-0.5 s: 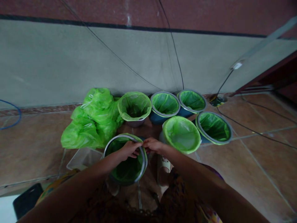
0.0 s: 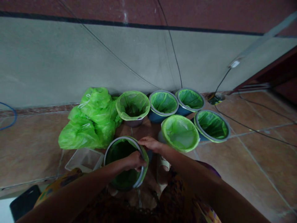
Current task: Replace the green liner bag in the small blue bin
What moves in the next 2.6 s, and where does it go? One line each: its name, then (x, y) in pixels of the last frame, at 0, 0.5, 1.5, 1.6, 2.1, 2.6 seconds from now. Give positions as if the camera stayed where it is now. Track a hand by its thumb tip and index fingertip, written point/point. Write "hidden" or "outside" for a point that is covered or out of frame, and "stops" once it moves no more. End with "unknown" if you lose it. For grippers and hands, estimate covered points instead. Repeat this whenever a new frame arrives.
left hand: (145, 166)/(147, 162) (143, 178)/(142, 178) (137, 146)/(138, 147) (139, 148)/(140, 149) (143, 153)/(144, 154) (141, 151)/(142, 152)
right hand: (137, 142)/(139, 145) (138, 141)/(140, 145) (137, 149)/(138, 152) (138, 149)/(139, 151) (140, 146)/(142, 149) (142, 152)/(140, 152)

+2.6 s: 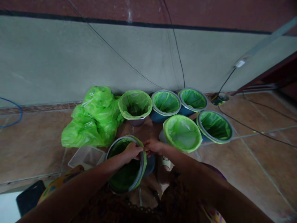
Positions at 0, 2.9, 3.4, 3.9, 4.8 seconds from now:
small blue bin with green liner and grey rim: (129, 164) (138, 147) (138, 146) (140, 143) (144, 140)
left hand: (143, 150)/(144, 152) (123, 140)/(121, 140) (124, 137)/(121, 134) (122, 136)/(122, 133) (127, 140)/(127, 140)
right hand: (144, 152)/(142, 151) (156, 142)/(159, 141) (156, 143)/(157, 144) (159, 142)/(160, 141) (163, 137)/(162, 133)

